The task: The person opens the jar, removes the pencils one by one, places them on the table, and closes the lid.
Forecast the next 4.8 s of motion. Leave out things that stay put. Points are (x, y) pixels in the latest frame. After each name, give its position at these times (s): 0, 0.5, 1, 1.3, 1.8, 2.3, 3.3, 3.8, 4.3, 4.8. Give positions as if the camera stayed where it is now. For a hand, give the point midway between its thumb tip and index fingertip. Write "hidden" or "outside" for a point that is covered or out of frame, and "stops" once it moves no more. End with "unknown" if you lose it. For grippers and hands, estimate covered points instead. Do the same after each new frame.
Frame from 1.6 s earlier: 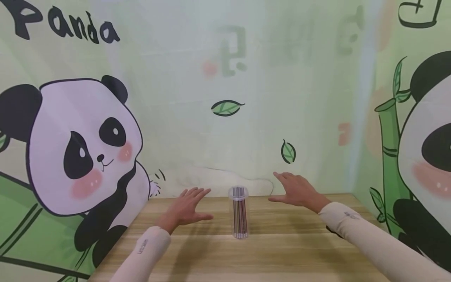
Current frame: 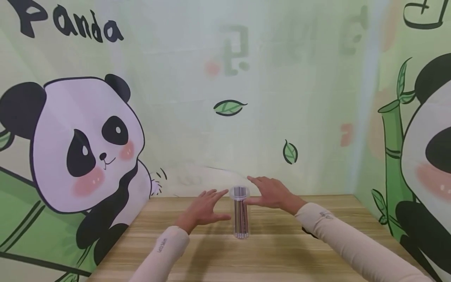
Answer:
left hand: (226, 199) (230, 199) (236, 199) (237, 199) (237, 200) (237, 200) (238, 201) (238, 201) (237, 202) (241, 199)
right hand: (242, 186) (236, 188) (233, 190) stops

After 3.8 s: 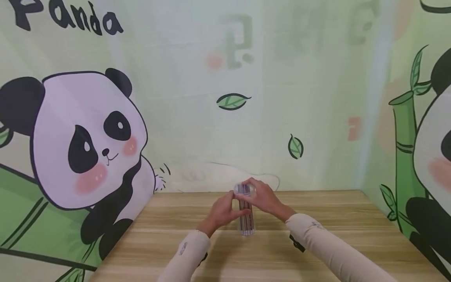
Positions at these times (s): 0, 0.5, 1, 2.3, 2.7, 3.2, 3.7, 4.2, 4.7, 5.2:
right hand: (236, 186) (237, 187) (236, 187) (240, 189) (239, 189) (239, 189) (240, 189) (246, 189) (246, 188) (240, 186)

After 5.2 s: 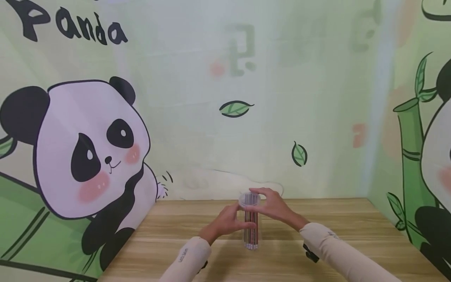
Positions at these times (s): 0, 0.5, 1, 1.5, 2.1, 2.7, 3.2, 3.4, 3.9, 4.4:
clear round lid: (249, 199) (249, 199) (250, 198) (250, 199) (250, 199) (260, 193) (272, 198) (274, 206) (273, 223) (272, 231)
right hand: (243, 194) (249, 195) (251, 195) (244, 194) (244, 192) (253, 190) (265, 194) (267, 200) (266, 216) (265, 225)

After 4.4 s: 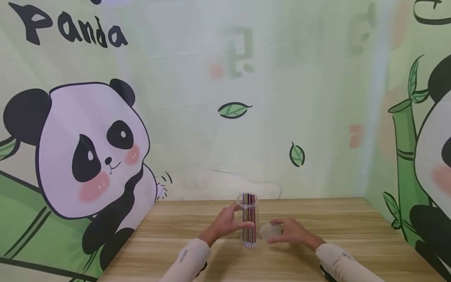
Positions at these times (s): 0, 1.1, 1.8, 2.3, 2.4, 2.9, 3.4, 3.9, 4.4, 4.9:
clear plastic pencil jar: (249, 222) (245, 221) (242, 221) stops
clear round lid: (271, 230) (266, 237) (264, 237) stops
left hand: (246, 208) (243, 208) (239, 207) stops
right hand: (263, 224) (260, 230) (257, 231) (256, 228) (256, 224) (256, 202) (250, 190) (244, 188) (241, 190) (239, 191)

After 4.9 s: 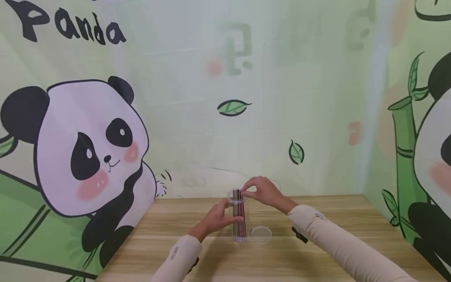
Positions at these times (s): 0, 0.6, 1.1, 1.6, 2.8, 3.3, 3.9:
red striped pencil: (244, 215) (240, 216) (240, 216) (242, 204) (253, 165) (270, 196) (276, 225)
right hand: (238, 189) (232, 191) (231, 189) (235, 175) (250, 139) (261, 168) (266, 192)

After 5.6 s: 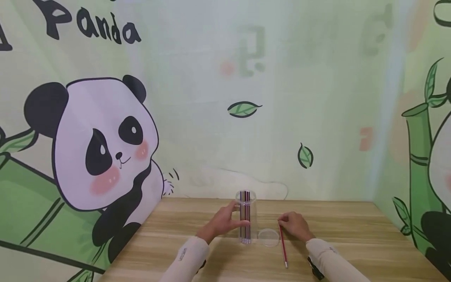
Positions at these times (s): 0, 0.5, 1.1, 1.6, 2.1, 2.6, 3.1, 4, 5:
dark striped pencil: hidden hidden hidden hidden hidden hidden (249, 216) (247, 217) (249, 207)
right hand: (272, 215) (275, 214) (276, 202) (268, 190) (259, 184) (247, 184) (242, 187) (241, 190) (245, 178)

